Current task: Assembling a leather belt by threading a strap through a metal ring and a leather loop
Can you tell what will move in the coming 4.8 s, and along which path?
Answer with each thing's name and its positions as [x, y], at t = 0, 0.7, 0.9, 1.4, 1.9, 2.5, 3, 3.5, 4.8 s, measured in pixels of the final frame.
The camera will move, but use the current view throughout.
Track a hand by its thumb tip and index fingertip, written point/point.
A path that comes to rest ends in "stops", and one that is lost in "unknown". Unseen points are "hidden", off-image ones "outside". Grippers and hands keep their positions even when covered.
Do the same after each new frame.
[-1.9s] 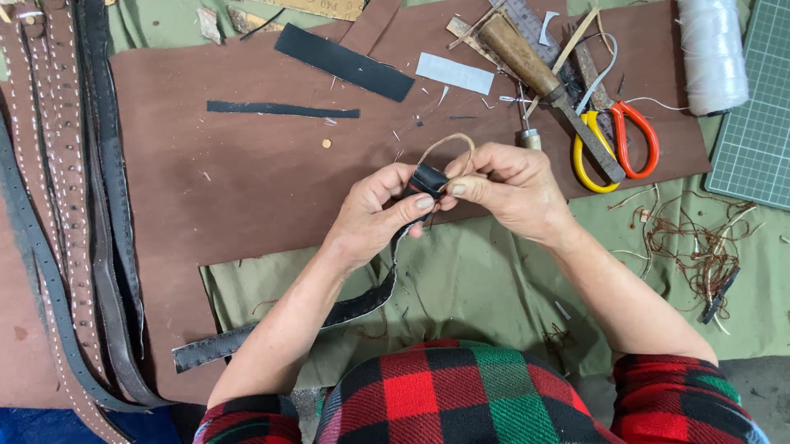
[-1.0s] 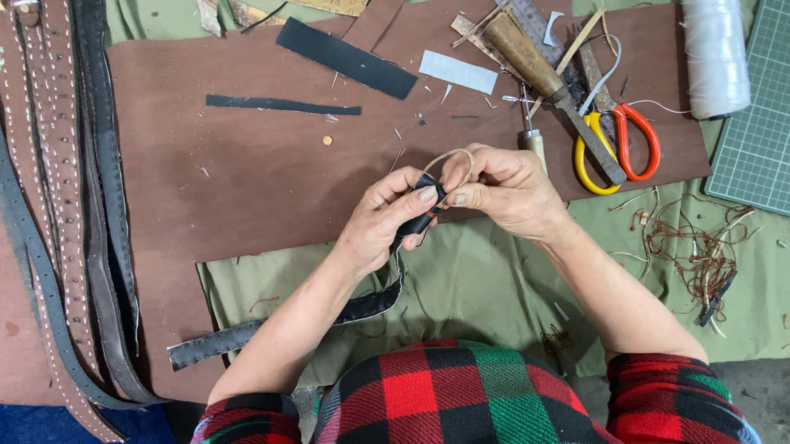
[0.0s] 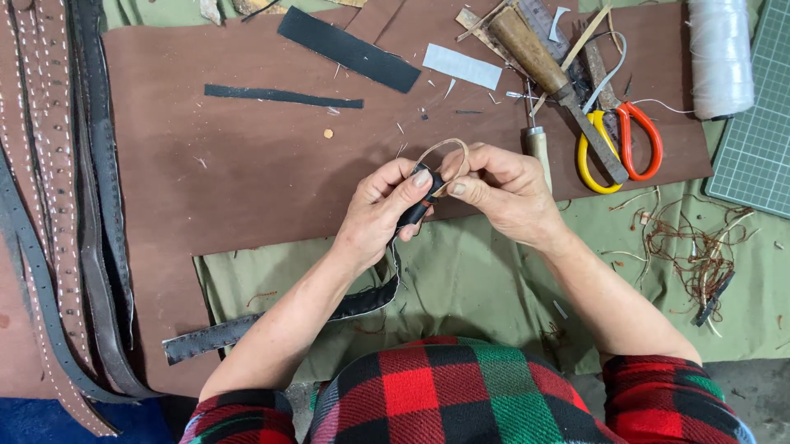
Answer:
tan D-shaped buckle ring: [444, 159] [442, 158] [440, 158] [437, 165] [441, 162] [441, 164] [436, 162] [431, 155] [426, 139]
left hand: [426, 174]/[433, 182] [424, 172]/[430, 182] [421, 173]/[428, 184] [421, 169]/[425, 184] [428, 170]/[433, 182] [421, 168]/[428, 182] [421, 165]/[427, 178] [415, 158]/[422, 176] [409, 153]/[418, 150]
right hand: [443, 184]/[444, 182] [441, 183]/[445, 182] [436, 186]/[442, 185] [431, 191]/[439, 188] [434, 185]/[440, 180] [438, 190]/[446, 189] [434, 190]/[445, 191] [430, 174]/[433, 184] [427, 158]/[428, 147]

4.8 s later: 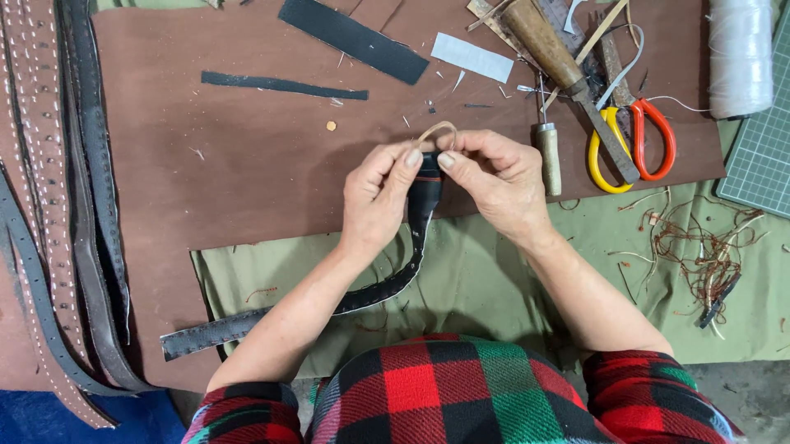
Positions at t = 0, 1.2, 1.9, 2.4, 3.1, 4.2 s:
black leather belt strap: [397, 281] [386, 264] [398, 260] [398, 254] [385, 253] [383, 253]
tan D-shaped buckle ring: [436, 136] [432, 93] stops
left hand: [417, 150]/[426, 147] [427, 122]/[418, 100] [439, 140]/[434, 126] [440, 139]/[433, 121] [421, 121]/[411, 101] [421, 121]/[422, 112]
right hand: [435, 156]/[437, 145] [438, 116]/[436, 105] [446, 99]/[447, 101] [441, 104]/[447, 99] [445, 104]/[450, 106] [441, 107]/[444, 112]

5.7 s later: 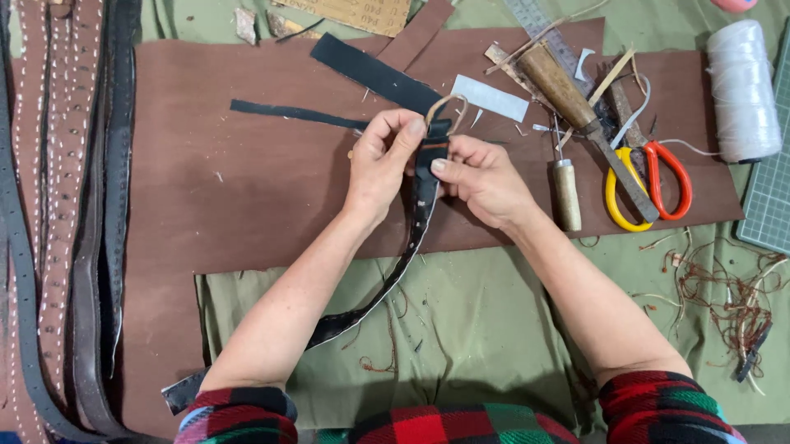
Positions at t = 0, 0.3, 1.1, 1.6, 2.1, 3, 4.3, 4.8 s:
black leather belt strap: [397, 271] [415, 268] [467, 269] [471, 269] [470, 272] [468, 275] [465, 277] [462, 281]
tan D-shaped buckle ring: [447, 111] [464, 101] [427, 114] [434, 121] [436, 131] [435, 130] stops
left hand: [423, 125]/[419, 124] [433, 114]/[433, 114] [422, 134]/[421, 138] [431, 152]/[426, 147] [438, 162]/[433, 158] [429, 150]/[424, 151] [423, 139]/[426, 156] [427, 143]/[430, 160]
right hand: [419, 164]/[420, 157] [448, 152]/[439, 141] [445, 147]/[442, 160] [457, 131]/[441, 166] [454, 134]/[442, 165] [457, 132]/[441, 161] [455, 130]/[433, 162] [447, 139]/[440, 166]

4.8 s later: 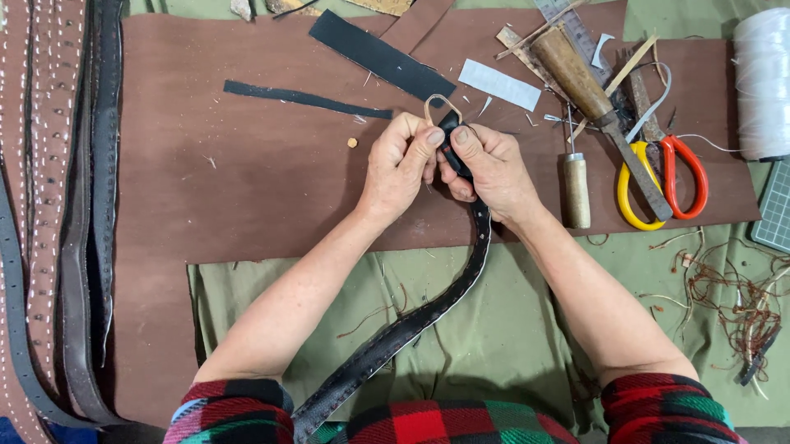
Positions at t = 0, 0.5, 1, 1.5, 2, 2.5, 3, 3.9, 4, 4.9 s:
black leather belt strap: [467, 276] [468, 273] [467, 272] [465, 271] [470, 277] [446, 269] [448, 269] [452, 267] [452, 267] [442, 269]
tan D-shaped buckle ring: [441, 109] [433, 112] [432, 111] [418, 105] [453, 128] [427, 98] [419, 114] [448, 113] [450, 114] [461, 111]
left hand: [435, 129]/[437, 146] [436, 124]/[428, 119] [435, 119]/[438, 117] [428, 115]/[421, 94] [472, 159]/[446, 96] [441, 130]/[427, 99] [423, 112]/[435, 118] [436, 125]/[450, 115] [434, 126]/[451, 117] [448, 135]/[446, 118]
right hand: [456, 124]/[448, 154] [447, 133]/[438, 156] [447, 134]/[437, 160] [472, 112]/[462, 123] [463, 128]/[461, 122] [451, 143]/[456, 125] [433, 161]/[449, 160] [451, 133]/[458, 137] [456, 137]/[462, 141] [463, 121]/[465, 120]

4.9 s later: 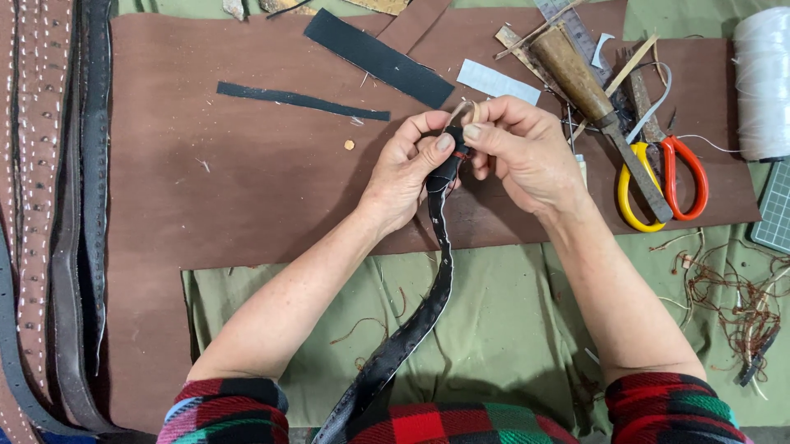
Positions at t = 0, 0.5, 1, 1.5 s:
black leather belt strap: [443, 274] [427, 272] [414, 269] [420, 270]
tan D-shaped buckle ring: [463, 113] [458, 118] [478, 127] [472, 139]
left hand: [449, 137]/[446, 119] [430, 125]/[442, 132] [467, 157]/[460, 124] [445, 160]/[450, 139]
right hand: [465, 123]/[467, 122] [480, 132]/[475, 102] [468, 137]/[468, 113] [472, 142]/[471, 139]

